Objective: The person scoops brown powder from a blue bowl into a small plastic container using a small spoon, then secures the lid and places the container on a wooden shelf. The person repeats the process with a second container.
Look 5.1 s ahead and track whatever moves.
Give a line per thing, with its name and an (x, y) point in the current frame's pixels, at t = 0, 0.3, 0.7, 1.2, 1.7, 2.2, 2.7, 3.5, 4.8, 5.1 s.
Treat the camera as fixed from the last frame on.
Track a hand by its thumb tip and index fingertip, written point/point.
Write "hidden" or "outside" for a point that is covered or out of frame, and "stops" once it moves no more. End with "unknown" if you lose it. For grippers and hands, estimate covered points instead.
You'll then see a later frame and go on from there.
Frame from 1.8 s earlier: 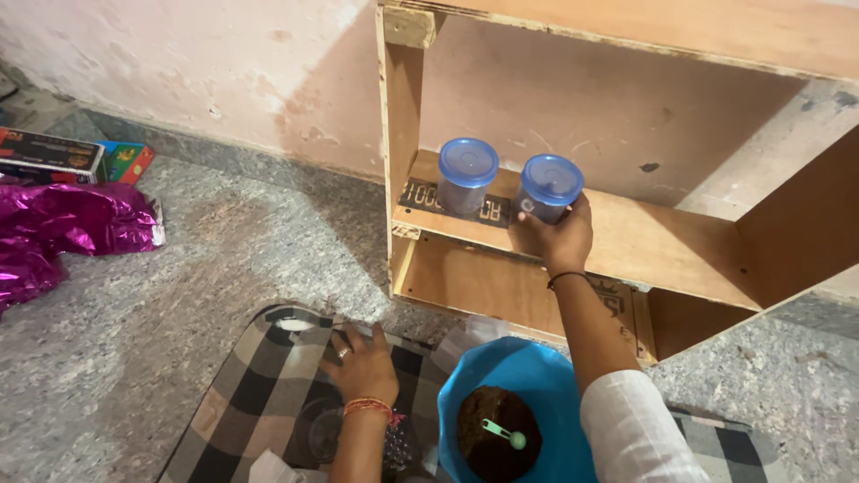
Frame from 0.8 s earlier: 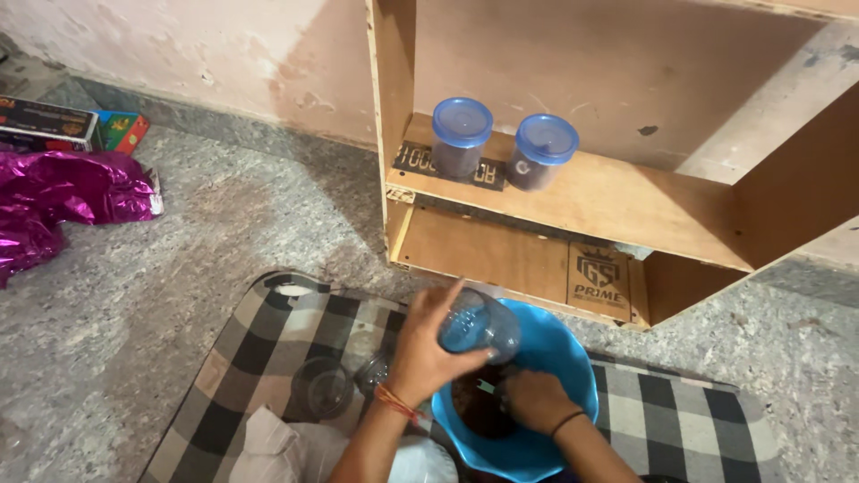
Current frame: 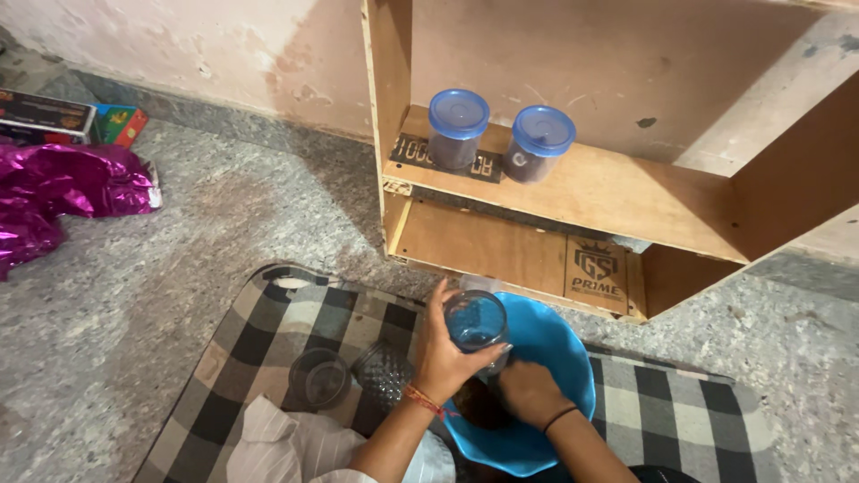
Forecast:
small green spoon: (485, 381) (485, 384) (480, 391) (488, 387) (492, 395) (495, 403) (499, 411) (504, 393) (481, 406) (484, 408)
left hand: (505, 347)/(443, 278) (507, 354)/(449, 286) (514, 372)/(471, 298) (515, 373)/(465, 299) (513, 363)/(455, 284) (516, 368)/(462, 285) (516, 369)/(462, 282) (511, 365)/(454, 281) (506, 351)/(445, 278) (508, 354)/(451, 278)
right hand: (502, 386)/(506, 386) (510, 385)/(504, 376) (507, 394)/(498, 378) (508, 391)/(499, 387) (513, 385)/(517, 371) (511, 377)/(508, 376) (497, 392)/(496, 390) (505, 395)/(503, 387) (499, 405)/(484, 399) (503, 403)/(486, 399)

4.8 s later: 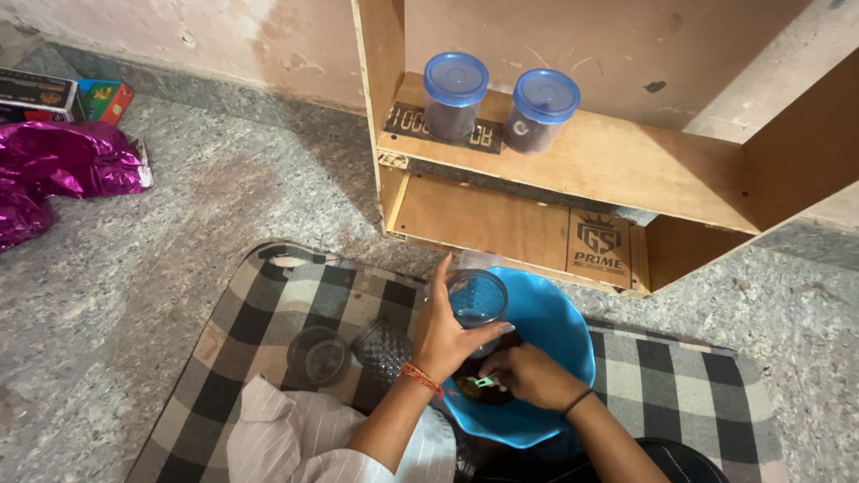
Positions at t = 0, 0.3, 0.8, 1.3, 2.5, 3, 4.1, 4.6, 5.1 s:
clear textured plastic container: (476, 302) (479, 304) (478, 303) (486, 312) (496, 321) (481, 305) (479, 304) (480, 304) (493, 319)
small green spoon: (482, 382) (485, 384) (520, 366) (565, 338) (520, 313) (561, 289) (481, 389) (498, 386) (554, 321)
left hand: (507, 327)/(444, 253) (509, 331)/(450, 253) (507, 330)/(449, 252) (513, 346)/(468, 258) (515, 358)/(485, 272) (510, 333)/(458, 258) (508, 331)/(454, 259) (508, 332)/(454, 258) (514, 356)/(481, 273)
right hand: (500, 381)/(485, 374) (504, 378)/(486, 375) (531, 356)/(518, 358) (579, 324)/(567, 325) (539, 323)/(537, 312) (577, 306)/(576, 293) (500, 386)/(491, 384) (518, 374)/(506, 376) (582, 322)/(570, 317)

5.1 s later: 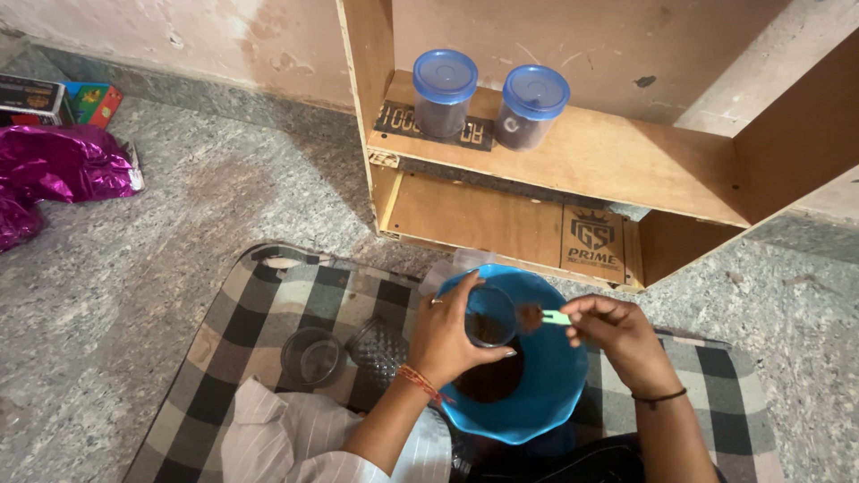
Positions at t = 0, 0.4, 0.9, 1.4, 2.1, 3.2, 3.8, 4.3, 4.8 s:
clear textured plastic container: (489, 317) (491, 318) (489, 313) (471, 300) (476, 301) (492, 319) (493, 321) (482, 306) (479, 305)
small green spoon: (549, 318) (519, 310) (552, 280) (475, 366) (465, 386) (532, 323) (508, 313) (551, 309) (489, 391)
left hand: (509, 353)/(476, 271) (509, 358)/(476, 274) (510, 349)/(474, 273) (500, 323)/(445, 259) (504, 329)/(451, 260) (508, 362)/(476, 264) (508, 360)/(477, 268) (507, 336)/(458, 260) (506, 334)/(458, 259)
right hand: (577, 319)/(565, 314) (547, 319)/(543, 304) (571, 297)/(573, 289) (502, 369)/(498, 366) (489, 397)/(479, 391) (554, 320)/(541, 310) (535, 317)/(536, 307) (578, 309)/(572, 304) (500, 393)/(495, 394)

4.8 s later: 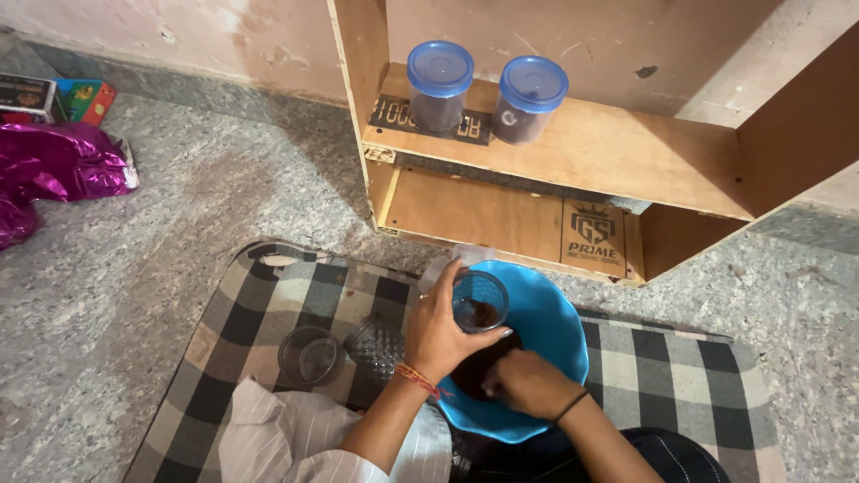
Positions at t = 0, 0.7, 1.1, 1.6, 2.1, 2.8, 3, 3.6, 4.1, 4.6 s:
clear textured plastic container: (478, 302) (479, 302) (479, 302) (480, 303) (480, 303) (493, 321) (493, 321) (488, 313) (481, 304) (486, 310)
small green spoon: (489, 388) (472, 371) (470, 378) (480, 375) (502, 375) (514, 311) (511, 316) (563, 281) (509, 360) (502, 379)
left hand: (506, 331)/(456, 255) (506, 331)/(458, 258) (506, 331)/(457, 257) (507, 331)/(457, 258) (506, 332)/(458, 256) (510, 360)/(479, 267) (512, 358)/(479, 266) (508, 347)/(470, 261) (505, 337)/(457, 268) (508, 341)/(473, 275)
right hand: (500, 389)/(495, 391) (488, 374)/(478, 370) (486, 377)/(477, 374) (502, 368)/(485, 363) (522, 362)/(505, 362) (545, 317)/(541, 304) (543, 314)/(538, 306) (585, 297)/(583, 285) (519, 355)/(522, 358) (508, 373)/(509, 373)

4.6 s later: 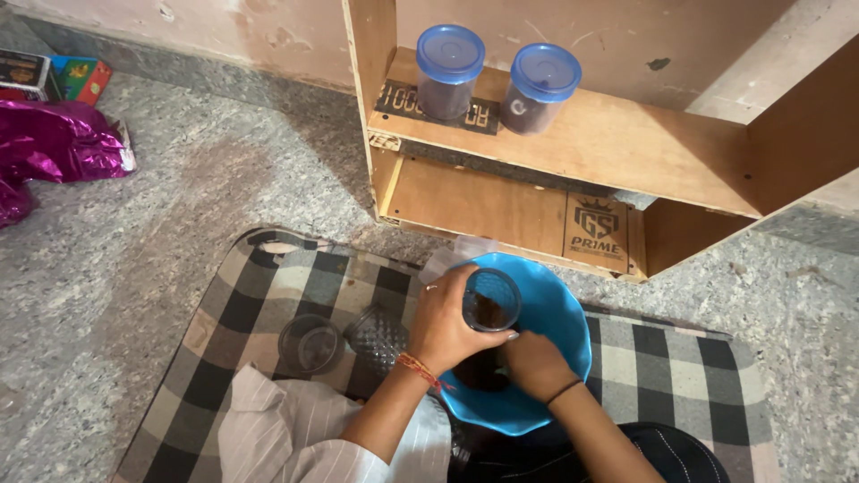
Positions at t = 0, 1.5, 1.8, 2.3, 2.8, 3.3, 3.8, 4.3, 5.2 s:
small green spoon: (502, 370) (558, 305) (518, 303) (551, 275) (495, 354) (476, 371) (470, 373) (484, 371) (518, 297)
left hand: (512, 333)/(477, 265) (512, 352)/(480, 272) (512, 354)/(478, 274) (514, 345)/(479, 269) (514, 329)/(471, 263) (512, 340)/(474, 259) (514, 329)/(474, 265) (514, 323)/(471, 261) (515, 347)/(481, 271)
right hand: (508, 364)/(509, 364) (582, 296)/(571, 294) (550, 307)/(542, 297) (567, 297)/(564, 284) (519, 355)/(516, 353) (497, 378)/(486, 374) (485, 379)/(475, 377) (507, 364)/(488, 365) (550, 310)/(541, 295)

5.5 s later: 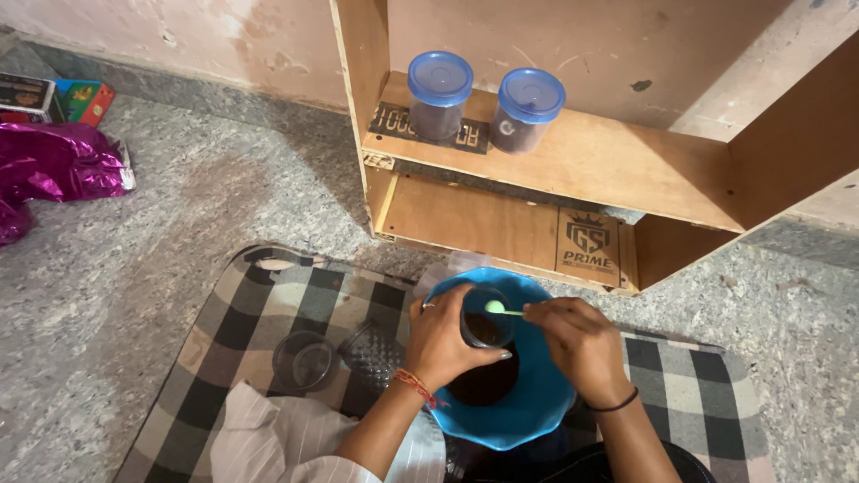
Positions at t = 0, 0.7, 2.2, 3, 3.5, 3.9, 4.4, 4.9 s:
clear textured plastic container: (486, 319) (474, 305) (476, 308) (487, 319) (479, 311) (469, 301) stops
small green spoon: (507, 311) hidden (486, 387) (511, 310) (556, 291) (529, 319) (498, 351) (469, 381)
left hand: (506, 356)/(470, 285) (499, 336)/(453, 278) (500, 338)/(457, 276) (501, 358)/(466, 285) (501, 344)/(463, 280) (495, 329)/(456, 274) stops
right hand: (547, 323)/(532, 315) (489, 376)/(474, 372) (500, 379)/(491, 379) (536, 324)/(525, 305) (571, 308)/(571, 290) (502, 353)/(499, 354) (488, 363)/(484, 361) (472, 384)/(458, 383)

